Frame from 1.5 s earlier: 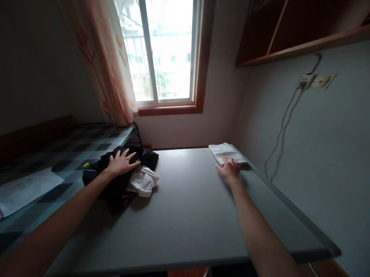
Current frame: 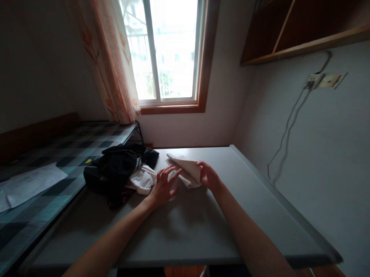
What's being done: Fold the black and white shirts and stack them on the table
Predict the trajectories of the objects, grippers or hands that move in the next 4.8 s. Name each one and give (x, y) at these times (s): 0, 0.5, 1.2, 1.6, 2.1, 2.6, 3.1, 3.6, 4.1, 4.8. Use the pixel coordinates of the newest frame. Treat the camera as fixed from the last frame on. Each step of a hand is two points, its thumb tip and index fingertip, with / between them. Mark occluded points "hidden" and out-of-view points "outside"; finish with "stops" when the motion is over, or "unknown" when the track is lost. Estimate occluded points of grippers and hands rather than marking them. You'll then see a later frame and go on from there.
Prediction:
white shirt: (187, 170) (192, 172) (183, 171) (194, 172) (192, 172) (191, 180) (186, 188) (188, 176) (188, 179) (184, 181)
left hand: (176, 185)/(181, 171) (179, 190)/(181, 189) (160, 179)/(161, 180) (163, 181)/(165, 183) (166, 177)/(167, 182) (151, 170)/(155, 170) (177, 186)/(179, 171) (162, 175)/(165, 178) (145, 169)/(145, 167) (156, 171)/(153, 174)
right hand: (196, 163)/(192, 162) (223, 156)/(222, 154) (200, 168)/(202, 169) (247, 158)/(248, 156) (197, 174)/(192, 167) (197, 168)/(197, 172) (186, 171)/(182, 170) (206, 156)/(205, 157) unknown

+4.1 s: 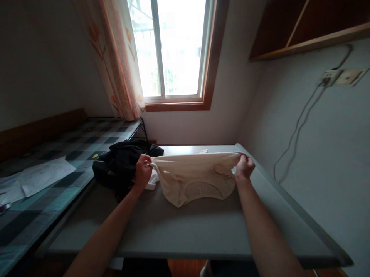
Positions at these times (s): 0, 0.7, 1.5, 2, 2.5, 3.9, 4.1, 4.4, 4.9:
white shirt: (195, 175) (191, 177) (187, 177) (183, 177) (201, 157) hidden (129, 159) stops
left hand: (150, 164)/(151, 163) (162, 167)/(158, 169) (180, 178)/(175, 159) (172, 154)/(178, 150) (175, 125)/(185, 120) unknown

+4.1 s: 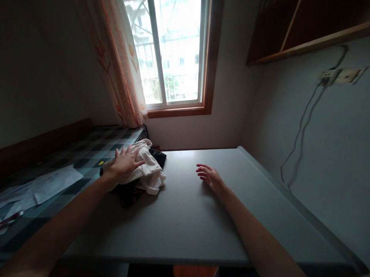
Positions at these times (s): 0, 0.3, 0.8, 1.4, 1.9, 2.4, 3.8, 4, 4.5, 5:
white shirt: (139, 165) (139, 165) (139, 165) (139, 165) (139, 165) (139, 165) (141, 153) (165, 147) (196, 187) (197, 192)
left hand: (145, 160)/(142, 149) (170, 166)/(172, 159) (193, 187)/(191, 174) (193, 188)/(190, 175) unknown
right hand: (199, 167)/(197, 166) (212, 163)/(212, 171) (210, 169)/(215, 160) (206, 173)/(212, 165) (207, 173)/(212, 165) (213, 166)/(213, 169) (212, 165)/(211, 162) (211, 161)/(212, 155) (209, 162)/(205, 168) (196, 176)/(197, 179)

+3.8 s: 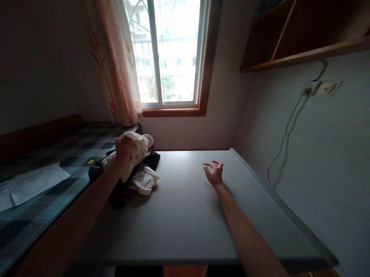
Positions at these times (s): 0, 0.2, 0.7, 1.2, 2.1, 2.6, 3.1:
white shirt: (134, 152) (160, 147) (189, 187) (189, 192) (189, 193) (190, 193) (193, 196)
left hand: (133, 133)/(133, 136) (155, 125)/(156, 128) (169, 146)/(168, 147) (171, 167)/(172, 168) (172, 167)/(168, 159) (177, 161)/(181, 161) (192, 171)/(186, 171)
right hand: (205, 165)/(204, 163) (205, 162)/(205, 157) (202, 163)/(198, 169) (189, 177)/(190, 180) (182, 184)/(185, 190) (192, 169)/(189, 166) (194, 172)/(191, 173)

